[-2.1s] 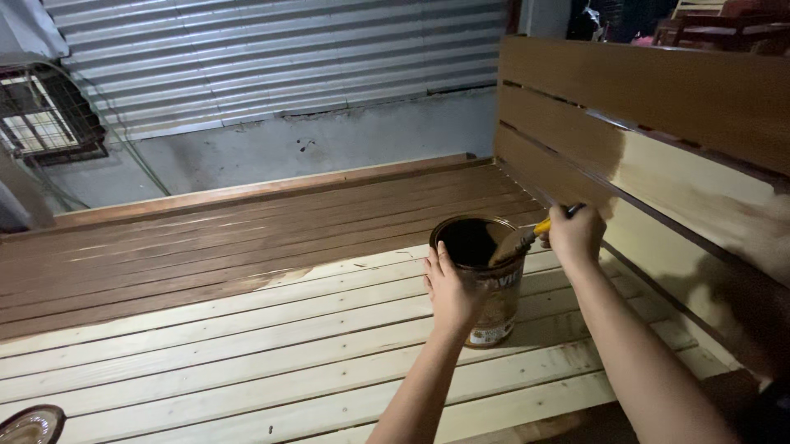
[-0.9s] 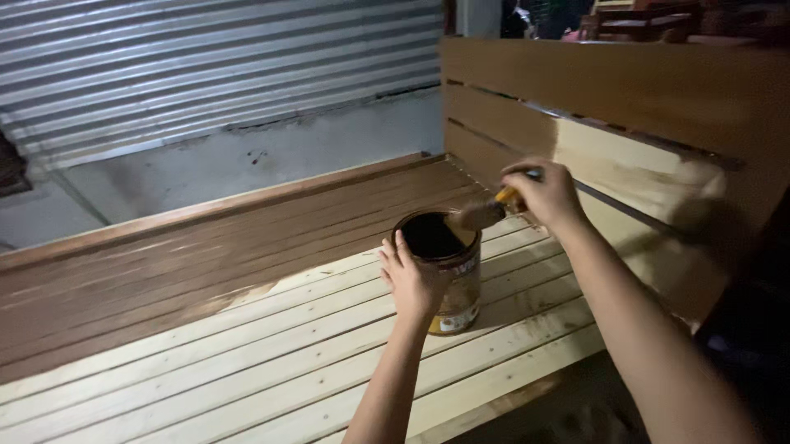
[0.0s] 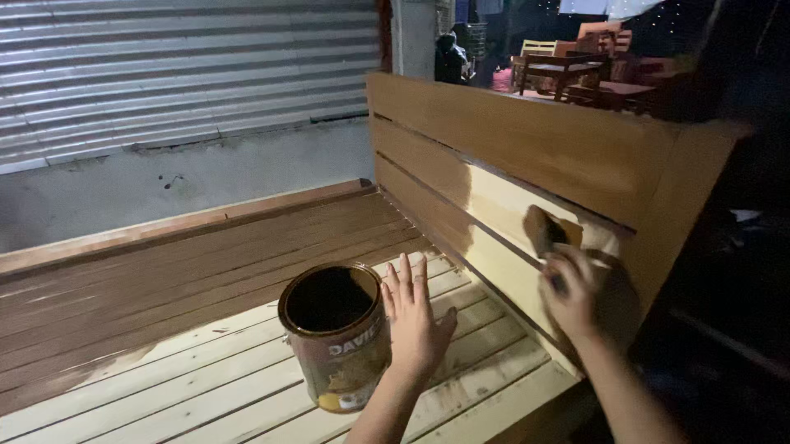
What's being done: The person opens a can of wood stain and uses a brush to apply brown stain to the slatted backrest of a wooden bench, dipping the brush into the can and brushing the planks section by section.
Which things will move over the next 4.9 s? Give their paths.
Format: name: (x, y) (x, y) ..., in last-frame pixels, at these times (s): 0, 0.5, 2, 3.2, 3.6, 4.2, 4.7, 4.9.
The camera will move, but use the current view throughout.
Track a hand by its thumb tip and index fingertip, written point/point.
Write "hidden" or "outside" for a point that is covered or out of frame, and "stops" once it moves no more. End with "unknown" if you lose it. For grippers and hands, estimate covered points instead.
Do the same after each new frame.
paintbrush with yellow and black handle: (552, 249) (634, 310) (524, 226) (612, 279) (648, 295) (623, 317) (609, 312) (607, 312)
left hand: (454, 311)/(420, 256) (473, 323)/(441, 262) (427, 283)/(395, 228) (438, 309)/(407, 249) (453, 319)/(425, 261) (448, 326)/(426, 268) (451, 319)/(433, 265) (452, 320)/(434, 264)
right hand: (541, 268)/(546, 258) (619, 324)/(631, 315) (512, 251)/(519, 246) (612, 291)/(619, 281) (657, 311)/(670, 303) (621, 326)/(632, 325) (601, 334)/(611, 326) (599, 335)/(611, 330)

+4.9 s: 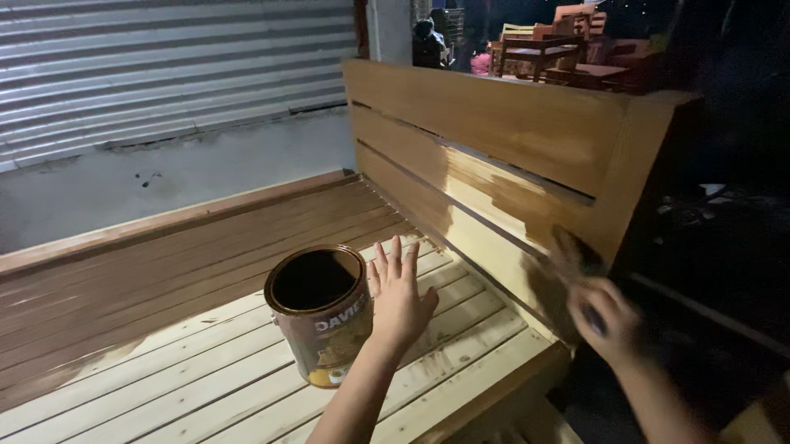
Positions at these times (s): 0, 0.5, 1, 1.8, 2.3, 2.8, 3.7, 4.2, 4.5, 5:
paintbrush with yellow and black handle: (576, 279) (603, 306) (599, 299) (566, 278) (470, 214) (483, 225) (522, 253) (449, 206) (449, 203) (515, 242)
left hand: (434, 294)/(413, 242) (446, 299)/(426, 248) (455, 301)/(435, 249) (438, 293)/(418, 244) (401, 271)/(378, 226) (409, 277)/(384, 229) (425, 289)/(401, 240) (376, 268)/(349, 219) (373, 267)/(344, 221) (398, 285)/(368, 236)
right hand: (570, 300)/(580, 295) (593, 323)/(604, 325) (588, 325)/(603, 313) (562, 310)/(573, 305) (476, 232)/(470, 232) (488, 243)/(483, 241) (534, 281)/(521, 272) (444, 215)/(453, 219) (450, 212)/(447, 214) (514, 268)/(514, 259)

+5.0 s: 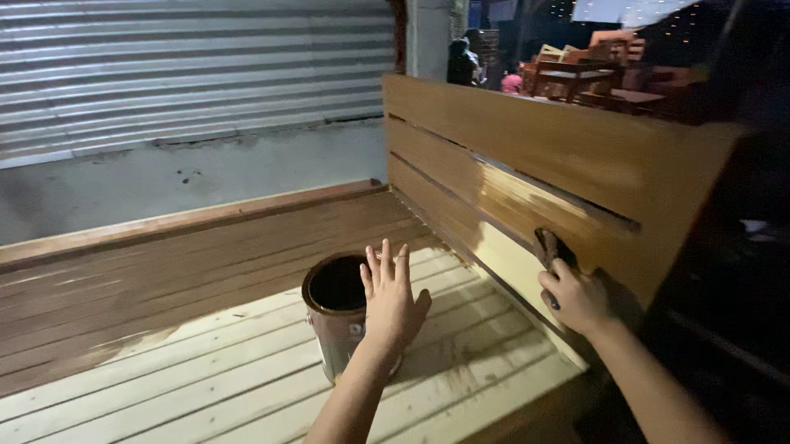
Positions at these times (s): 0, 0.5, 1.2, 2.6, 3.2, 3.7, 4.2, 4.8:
paintbrush with yellow and black handle: (548, 264) (616, 267) (496, 202) (639, 266) (537, 213) (487, 184) (527, 216) (605, 265)
left hand: (428, 296)/(402, 246) (446, 308)/(422, 256) (399, 269)/(377, 225) (452, 301)/(433, 250) (411, 272)/(398, 231) (392, 263)/(383, 229) (395, 274)/(391, 243) (426, 298)/(421, 263)
right hand: (544, 290)/(546, 280) (602, 300)/(614, 292) (490, 229)/(494, 217) (622, 293)/(639, 277) (531, 240)/(538, 226) (481, 208)/(485, 195) (523, 242)/(529, 225) (595, 296)/(607, 279)

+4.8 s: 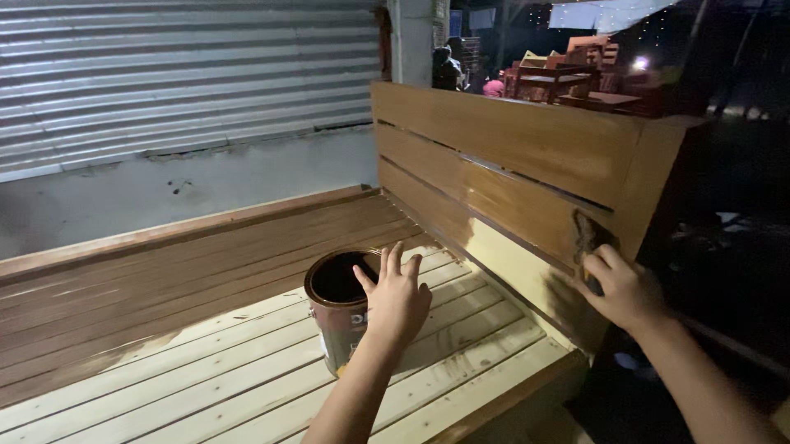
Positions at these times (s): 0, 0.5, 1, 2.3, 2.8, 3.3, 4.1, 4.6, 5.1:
paintbrush with yellow and black handle: (585, 252) (527, 215) (464, 178) (623, 252) (527, 212) (453, 172) (469, 183) (556, 225) (625, 265)
left hand: (422, 289)/(415, 257) (404, 274)/(398, 244) (384, 265)/(377, 231) (428, 296)/(423, 260) (406, 268)/(397, 237) (368, 252)/(360, 218) (372, 256)/(364, 225) (420, 285)/(414, 248) (433, 307)/(430, 269)
right hand: (578, 281)/(588, 264) (522, 242)/(527, 230) (465, 204)/(464, 192) (613, 282)/(629, 268) (520, 236)/(526, 222) (448, 195)/(451, 184) (469, 212)/(474, 197) (549, 252)/(558, 242) (615, 294)/(631, 282)

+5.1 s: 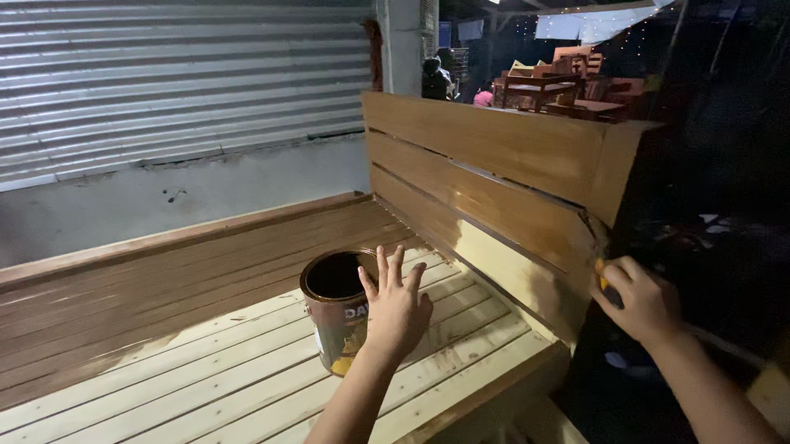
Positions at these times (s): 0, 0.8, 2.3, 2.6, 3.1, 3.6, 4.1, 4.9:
paintbrush with yellow and black handle: (600, 259) (467, 209) (587, 268) (586, 273) (497, 237) (447, 209) (471, 226) (577, 290)
left hand: (423, 301)/(419, 266) (373, 274)/(365, 242) (411, 300)/(403, 264) (407, 302)/(399, 267) (380, 279)/(366, 250) (351, 272)/(338, 240) (369, 278)/(357, 246) (407, 295)/(400, 259)
right hand: (591, 286)/(605, 275) (474, 227)/(468, 224) (579, 297)/(588, 286) (580, 299)/(587, 293) (501, 255)/(499, 254) (450, 226)/(445, 221) (474, 243)/(470, 231) (577, 319)/(576, 308)

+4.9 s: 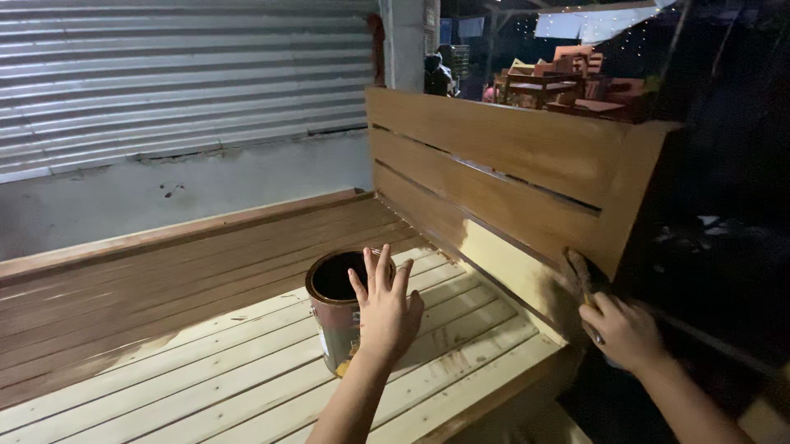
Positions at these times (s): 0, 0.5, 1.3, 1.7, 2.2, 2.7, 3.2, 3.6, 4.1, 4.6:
paintbrush with yellow and black handle: (586, 294) (510, 249) (470, 224) (531, 258) (450, 246) (347, 268) (356, 270) (398, 253) (407, 246) (391, 257)
left hand: (415, 297)/(408, 260) (385, 279)/(373, 249) (367, 277)/(355, 245) (382, 289)/(369, 259) (342, 310)/(316, 279) (320, 317)/(287, 285) (328, 319)/(297, 286) (364, 312)/(318, 282) (369, 308)/(308, 277) (372, 305)/(306, 278)
right hand: (587, 323)/(586, 312) (518, 267)/(514, 264) (473, 245)/(468, 236) (529, 284)/(536, 276) (467, 235)/(465, 234) (333, 280)/(343, 256) (342, 263)/(356, 257) (413, 228)/(421, 237) (412, 223)/(417, 226) (393, 245)/(399, 238)

